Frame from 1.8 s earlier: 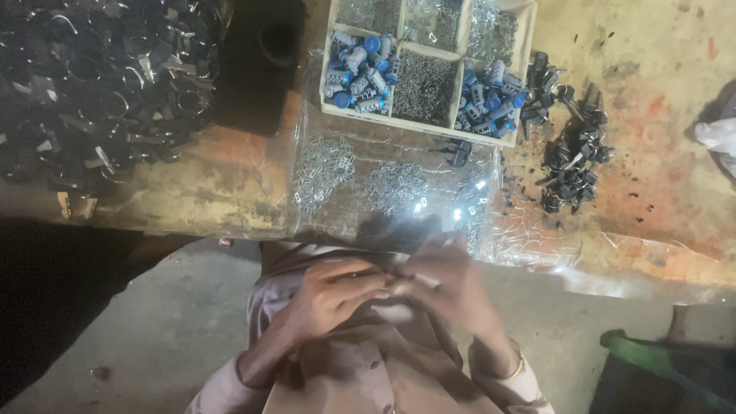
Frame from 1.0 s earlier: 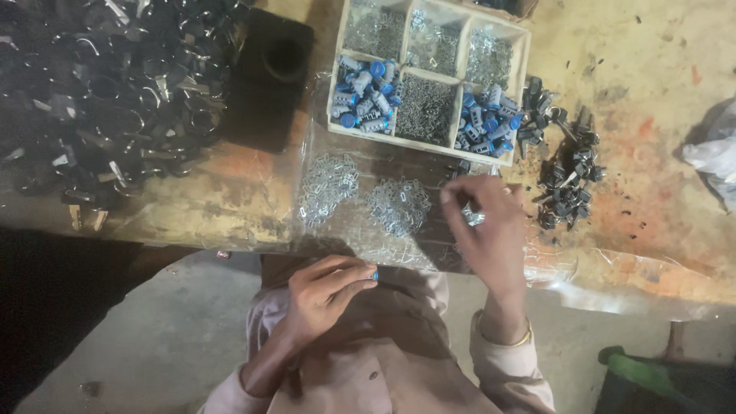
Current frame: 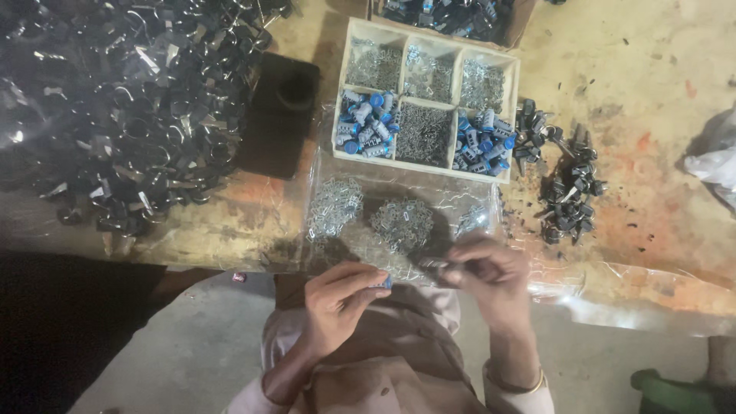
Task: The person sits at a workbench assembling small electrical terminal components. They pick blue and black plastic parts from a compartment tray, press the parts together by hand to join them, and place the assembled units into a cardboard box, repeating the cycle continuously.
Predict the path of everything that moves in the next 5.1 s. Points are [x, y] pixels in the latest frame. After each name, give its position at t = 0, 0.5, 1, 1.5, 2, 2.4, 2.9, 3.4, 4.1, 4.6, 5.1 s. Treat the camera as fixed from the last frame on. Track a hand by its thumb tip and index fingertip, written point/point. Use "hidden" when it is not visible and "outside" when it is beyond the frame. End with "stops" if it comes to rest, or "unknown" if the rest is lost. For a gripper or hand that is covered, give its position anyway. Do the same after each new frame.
blue and grey lock cylinder: [385, 282] [384, 298] hidden hidden hidden hidden hidden hidden hidden hidden hidden
black-headed keys: [435, 266] [404, 297] hidden hidden hidden hidden hidden hidden hidden hidden hidden
cardboard box of assembled units: [449, 18] [449, 18] [449, 18] [449, 18] [449, 18] [449, 18] outside outside outside stops
black-headed keys: hidden hidden hidden hidden hidden hidden hidden hidden [524, 144] [483, 201] [467, 190]
left hand: [375, 287]/[381, 274] [381, 306]/[380, 293] [371, 314]/[362, 293] [311, 130]/[312, 95] [307, 148]/[315, 102] [307, 70]/[302, 35] outside outside [423, 66]/[412, 27] [494, 134]/[503, 107] [505, 102]/[503, 99]
right hand: [450, 276]/[457, 260] [396, 306]/[396, 289] [590, 212]/[600, 216] [505, 166]/[516, 142] [506, 169]/[514, 147] [517, 145]/[529, 112] outside outside [519, 139]/[525, 131] [484, 215]/[497, 205] [468, 203]/[473, 187]

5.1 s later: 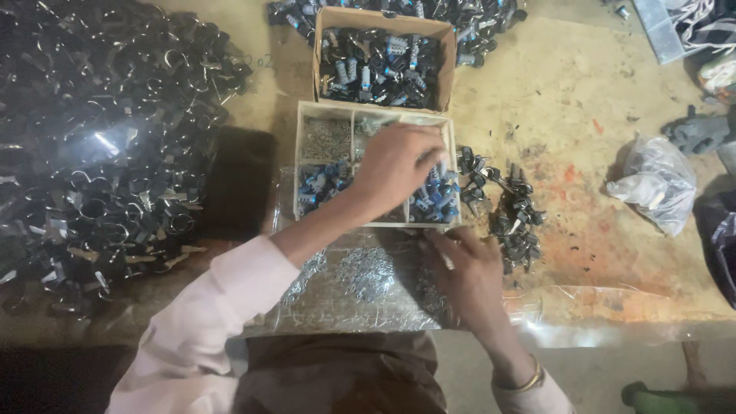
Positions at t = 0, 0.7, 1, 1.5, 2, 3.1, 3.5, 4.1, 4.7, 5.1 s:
blue and grey lock cylinder: [439, 164] [342, 180] [366, 183] [365, 182] [366, 189] [367, 185] [370, 187] [368, 197] stops
left hand: [444, 156]/[443, 153] [350, 189]/[348, 176] [364, 194]/[365, 174] [360, 194]/[358, 173] [362, 201]/[360, 182] [361, 200]/[359, 182] [362, 203]/[360, 186] stops
right hand: [427, 248]/[429, 233] [377, 198]/[377, 189] [386, 186]/[396, 182] [393, 176]/[399, 171] [385, 193]/[377, 183] [385, 192]/[386, 185] [387, 182]/[389, 174] [379, 195]/[377, 186] [393, 183]/[390, 178] [388, 197]/[382, 182]

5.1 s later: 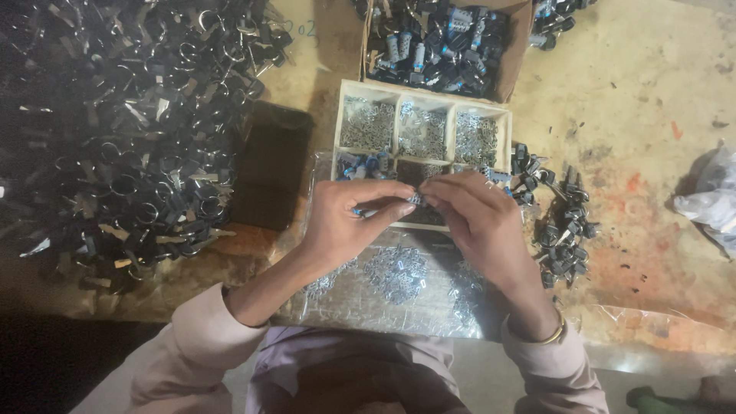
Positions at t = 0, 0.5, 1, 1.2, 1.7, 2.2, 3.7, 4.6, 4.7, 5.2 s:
blue and grey lock cylinder: [415, 199] [414, 202] [421, 204] [421, 205] [417, 200] [413, 200] [360, 347] [339, 342] [333, 340] [309, 337]
left hand: [406, 207]/[409, 190] [405, 208]/[409, 191] [410, 214]/[410, 197] [409, 215]/[411, 198] [406, 210]/[407, 195] [404, 209]/[406, 194] [352, 358]/[347, 343] [335, 355]/[327, 342] [329, 352]/[320, 340] [308, 354]/[296, 342]
right hand: [435, 202]/[430, 186] [443, 211]/[432, 194] [434, 196]/[428, 192] [431, 199]/[427, 194] [430, 201]/[424, 191] [431, 199]/[423, 182] [455, 234]/[460, 225] [358, 306]/[370, 270] [352, 307]/[367, 262] [317, 300]/[348, 239]

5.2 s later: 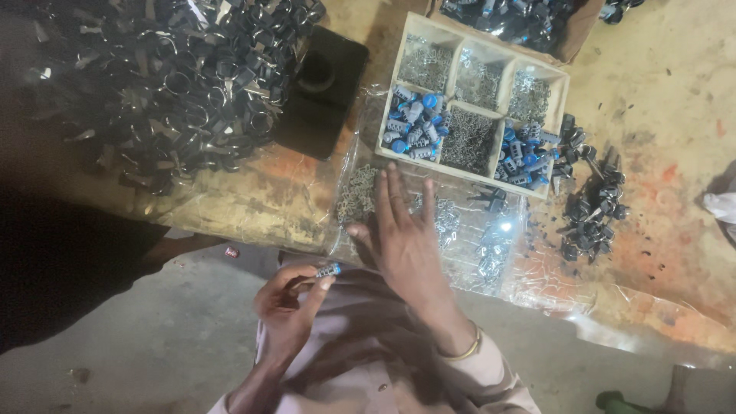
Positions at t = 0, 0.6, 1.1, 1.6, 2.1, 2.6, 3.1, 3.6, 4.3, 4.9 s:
blue and grey lock cylinder: [328, 270] [318, 266] [333, 269] [368, 273] [394, 271] [385, 269] [382, 267] [379, 264] [374, 269] [390, 269]
left hand: [326, 285]/[316, 272] [316, 279]/[304, 266] [330, 283]/[321, 268] [363, 284]/[359, 268] [385, 282]/[384, 264] [374, 280]/[375, 266] [377, 279]/[373, 261] [371, 280]/[370, 262] [368, 283]/[365, 263] [382, 282]/[381, 263]
right hand: [348, 229]/[388, 173] [389, 264]/[402, 235] [370, 264]/[390, 219] [409, 296]/[411, 287] [410, 281]/[419, 270] [408, 279]/[406, 252] [408, 286]/[409, 276] [391, 270]/[399, 259] [419, 278]/[429, 254] [422, 291]/[425, 280]

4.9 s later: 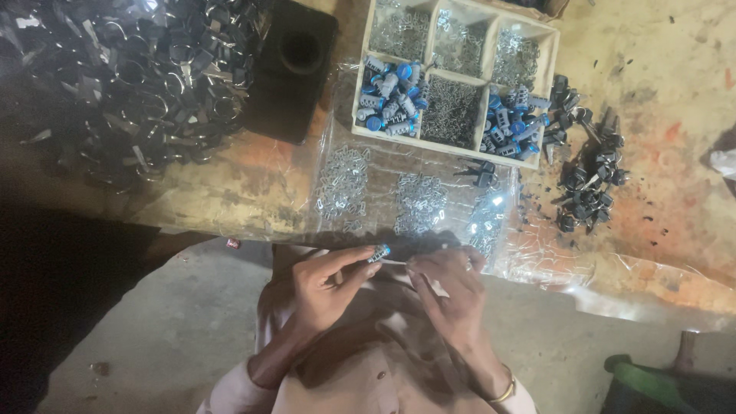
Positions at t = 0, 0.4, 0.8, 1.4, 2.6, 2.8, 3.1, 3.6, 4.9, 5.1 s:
right hand: [413, 273]/[415, 263] [397, 265]/[401, 250] [394, 272]/[407, 259] [395, 273]/[409, 261] [414, 261]/[413, 252] [397, 264]/[400, 256] [392, 276]/[398, 267] [439, 273]/[464, 244] [441, 267]/[468, 241] [440, 276]/[457, 253]

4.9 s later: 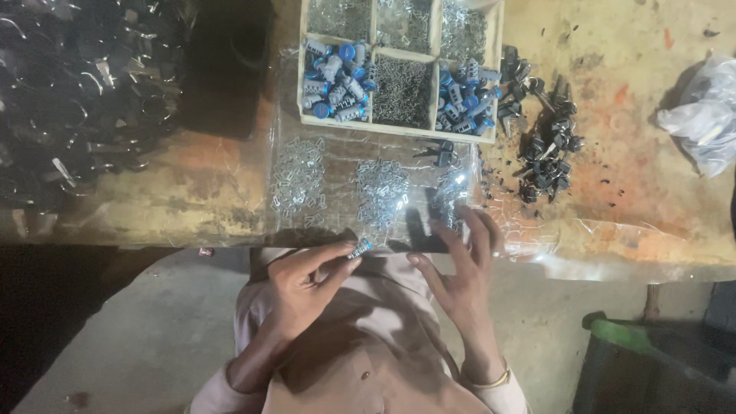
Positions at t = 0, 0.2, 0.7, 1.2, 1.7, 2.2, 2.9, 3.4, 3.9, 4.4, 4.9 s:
blue and grey lock cylinder: [359, 248] [355, 246] [358, 243] [362, 239] [364, 242] [363, 275] [361, 271] [356, 272] [359, 266] stops
left hand: [353, 261]/[348, 243] [348, 259]/[340, 233] [351, 256]/[348, 231] [354, 253]/[353, 235] [350, 259]/[359, 245] [361, 282]/[362, 263] [358, 280]/[359, 260] stops
right hand: [411, 252]/[434, 223] [411, 261]/[425, 236] [404, 262]/[408, 253] [377, 249]/[378, 239] [371, 261]/[380, 244] [417, 233]/[424, 209] [445, 211]/[450, 192] [442, 210]/[452, 184] [459, 221]/[469, 192] [444, 229]/[471, 184] [444, 171]/[448, 151]

